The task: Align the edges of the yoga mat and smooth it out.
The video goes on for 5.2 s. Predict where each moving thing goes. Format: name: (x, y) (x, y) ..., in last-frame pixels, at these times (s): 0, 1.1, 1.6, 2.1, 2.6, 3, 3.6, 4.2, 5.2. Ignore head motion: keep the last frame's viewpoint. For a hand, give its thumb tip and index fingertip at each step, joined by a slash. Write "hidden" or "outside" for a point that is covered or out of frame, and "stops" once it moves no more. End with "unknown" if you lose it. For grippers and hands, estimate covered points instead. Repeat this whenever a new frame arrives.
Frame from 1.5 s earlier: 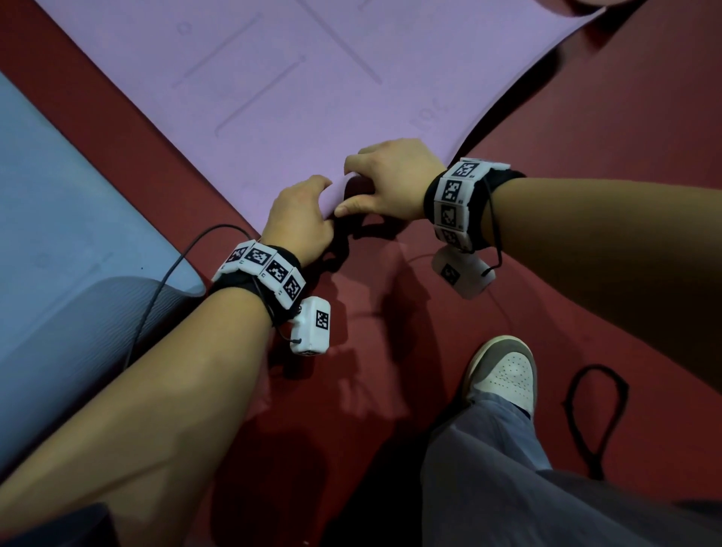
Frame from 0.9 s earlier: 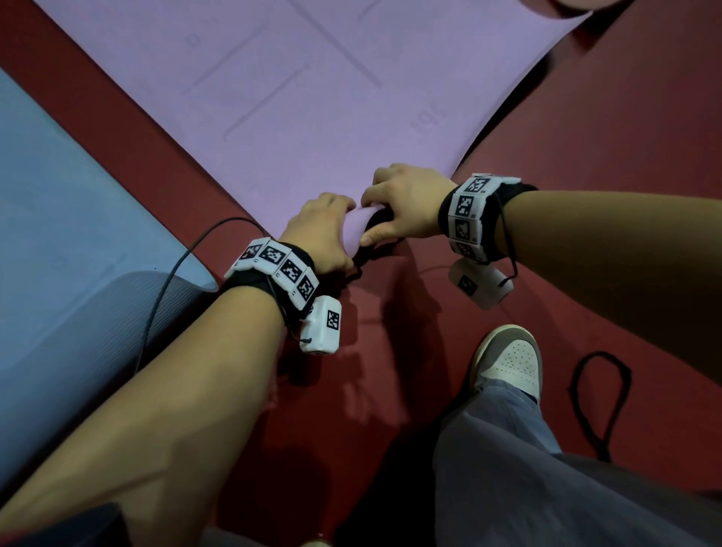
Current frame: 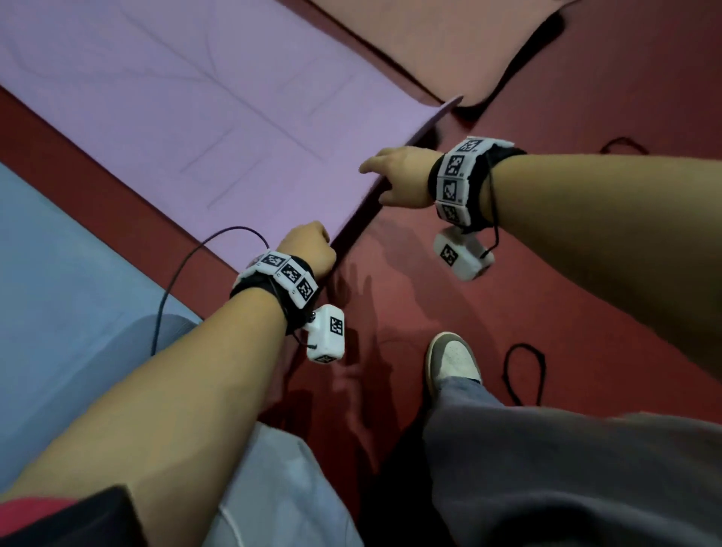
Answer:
purple yoga mat: (209, 102) (276, 104) (260, 92) (270, 95) (277, 99) (277, 103) (282, 111) (285, 109) (280, 101)
left hand: (321, 250)/(326, 240) (401, 187)/(398, 177) (396, 169)/(398, 159) (400, 167)/(401, 159) (405, 176)/(416, 140) (413, 187)/(418, 156) (414, 205)/(410, 175) (403, 217)/(423, 165) (401, 220)/(418, 174)
right hand: (382, 194)/(363, 164) (442, 147)/(441, 144) (448, 136)/(452, 126) (444, 120)/(449, 119) (437, 97)/(431, 123) (414, 133)/(421, 142) (410, 115)/(414, 119) (405, 114)/(409, 125) (405, 107)/(409, 113)

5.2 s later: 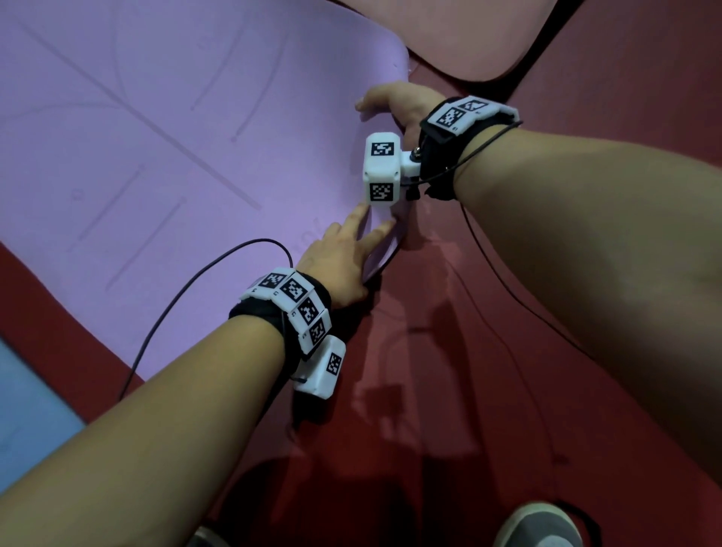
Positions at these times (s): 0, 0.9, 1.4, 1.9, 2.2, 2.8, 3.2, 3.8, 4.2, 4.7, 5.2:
purple yoga mat: (164, 135) (156, 130) (153, 131) (145, 129) (149, 130) (147, 132) (183, 166) (40, 116) stops
left hand: (364, 295)/(391, 219) (356, 296)/(339, 274) (310, 283)/(311, 258) (289, 263)/(290, 237) (323, 296)/(321, 267) (339, 314)/(339, 314) (304, 351)/(306, 317) outside/(87, 417) unknown
right hand: (354, 116)/(359, 127) (404, 215)/(385, 180) (372, 221)/(341, 209) (354, 198)/(339, 189) (378, 237)/(364, 221) (380, 251)/(376, 249) (352, 274)/(360, 258) (162, 431)/(200, 303) unknown

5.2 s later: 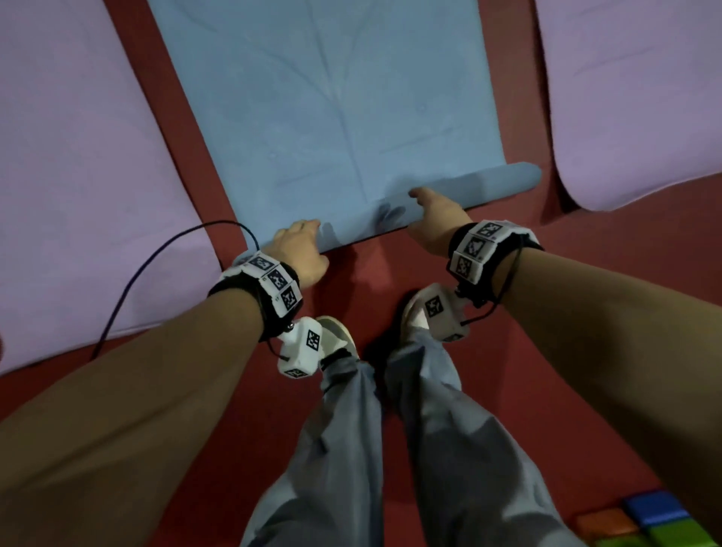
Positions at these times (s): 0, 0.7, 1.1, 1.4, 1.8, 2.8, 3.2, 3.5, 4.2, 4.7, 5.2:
blue yoga mat: (338, 102) (352, 160) (358, 203) (348, 232) (354, 229) (348, 192) (344, 190) (341, 186) (349, 191) (352, 193) (356, 189)
left hand: (318, 257)/(314, 219) (319, 273)/(319, 254) (313, 307)/(315, 288) (281, 335)/(284, 309) (287, 299)/(279, 297) (279, 310)/(278, 299) (275, 315)/(273, 291) (273, 301)/(267, 276) (281, 282)/(282, 276) (299, 279)/(298, 272) (298, 273)/(306, 269)
right hand: (413, 221)/(414, 192) (396, 249)/(398, 237) (384, 282)/(378, 276) (347, 294)/(345, 286) (305, 297)/(314, 290) (305, 304)/(303, 288) (289, 312)/(295, 275) (285, 310)/(290, 262) (302, 275)/(291, 259) (296, 301)/(291, 267) (317, 286)/(305, 255)

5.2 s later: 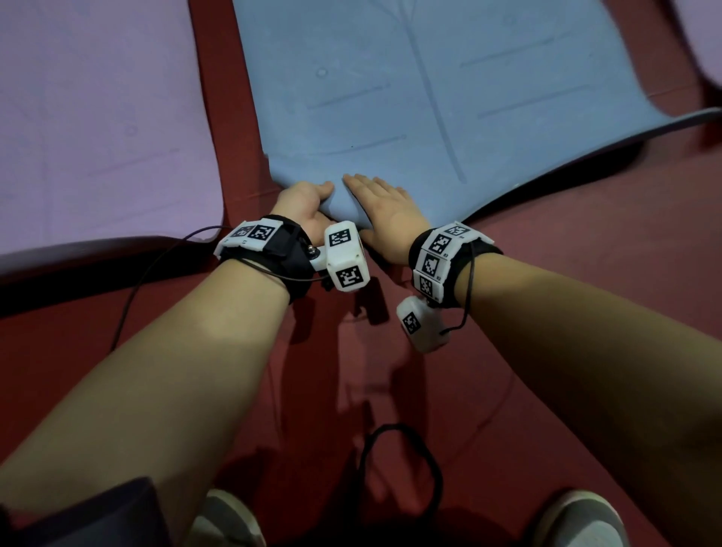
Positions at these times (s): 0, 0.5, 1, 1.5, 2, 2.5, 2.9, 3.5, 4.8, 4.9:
blue yoga mat: (429, 90) (428, 85) (426, 93) (418, 98) (412, 87) (410, 61) (410, 52) (415, 79) (420, 87) (417, 86)
left hand: (336, 193)/(347, 200) (326, 220)/(301, 227) (332, 255)/(326, 208) (457, 230)/(467, 206) (489, 226)/(495, 215) (478, 189)/(487, 176) (468, 180)/(479, 161) (477, 205)/(483, 190) (443, 222)/(457, 189) (443, 211)/(457, 183)
right hand: (360, 231)/(349, 174) (382, 240)/(379, 216) (399, 248)/(399, 203) (562, 201)/(598, 172) (596, 190)/(632, 168) (630, 141)/(664, 145) (604, 102)/(588, 132) (599, 138)/(602, 137) (517, 194)/(508, 168) (512, 203)/(499, 170)

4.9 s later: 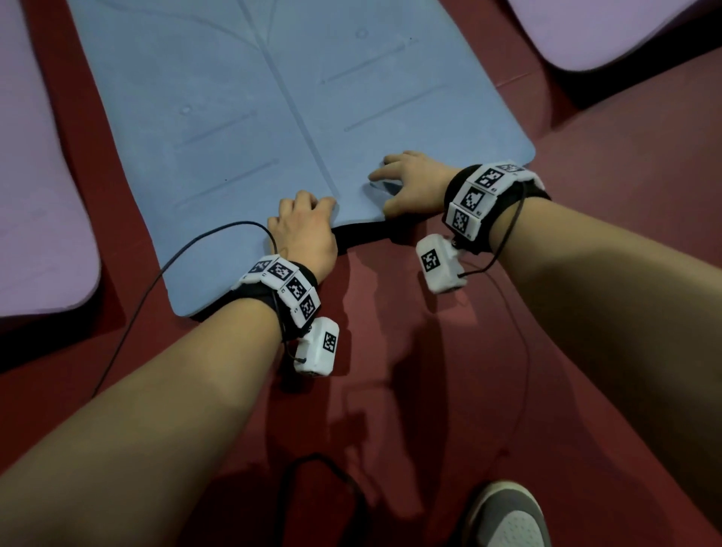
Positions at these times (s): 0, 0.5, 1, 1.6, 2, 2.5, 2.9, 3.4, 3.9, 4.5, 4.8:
blue yoga mat: (293, 107) (290, 99) (293, 109) (296, 110) (295, 125) outside stops
left hand: (320, 230)/(331, 200) (289, 187)/(299, 164) (294, 196)/(304, 182) (310, 212)/(316, 193) (316, 243)/(305, 217) (302, 260)/(261, 228) (268, 282)/(262, 261) (29, 268)/(53, 245) unknown
right hand: (380, 212)/(372, 180) (382, 145)/(359, 141) (381, 180)/(369, 160) (367, 185)/(368, 165) (348, 218)/(357, 181) (354, 222)/(362, 184) (329, 235)/(336, 206) (98, 196)/(187, 145) unknown

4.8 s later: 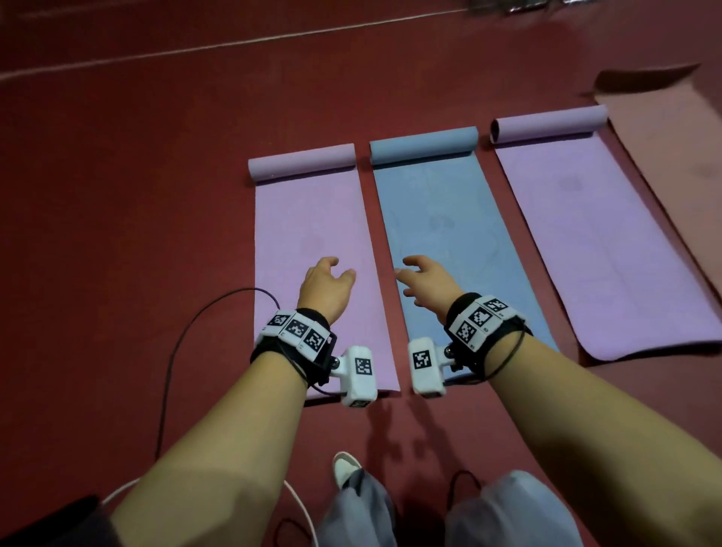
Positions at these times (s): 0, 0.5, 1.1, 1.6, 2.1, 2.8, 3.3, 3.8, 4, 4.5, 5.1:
left hand: (348, 267)/(335, 257) (216, 217)/(209, 212) (13, 180)/(19, 179) (53, 79)/(59, 82) (110, 4)/(116, 8) outside (311, 32)/(317, 37) (351, 80)/(356, 84) (364, 91)/(368, 96) (372, 106)/(377, 112) (380, 127)/(386, 133)
right hand: (393, 269)/(402, 260) (263, 215)/(275, 209) (73, 175)/(92, 173) (104, 93)/(112, 95) (153, 21)/(164, 28) (244, 22)/(250, 23) (306, 49)/(313, 57) (341, 97)/(347, 104) (354, 105)/(358, 112) (367, 120)/(371, 129) (380, 140)/(385, 145)

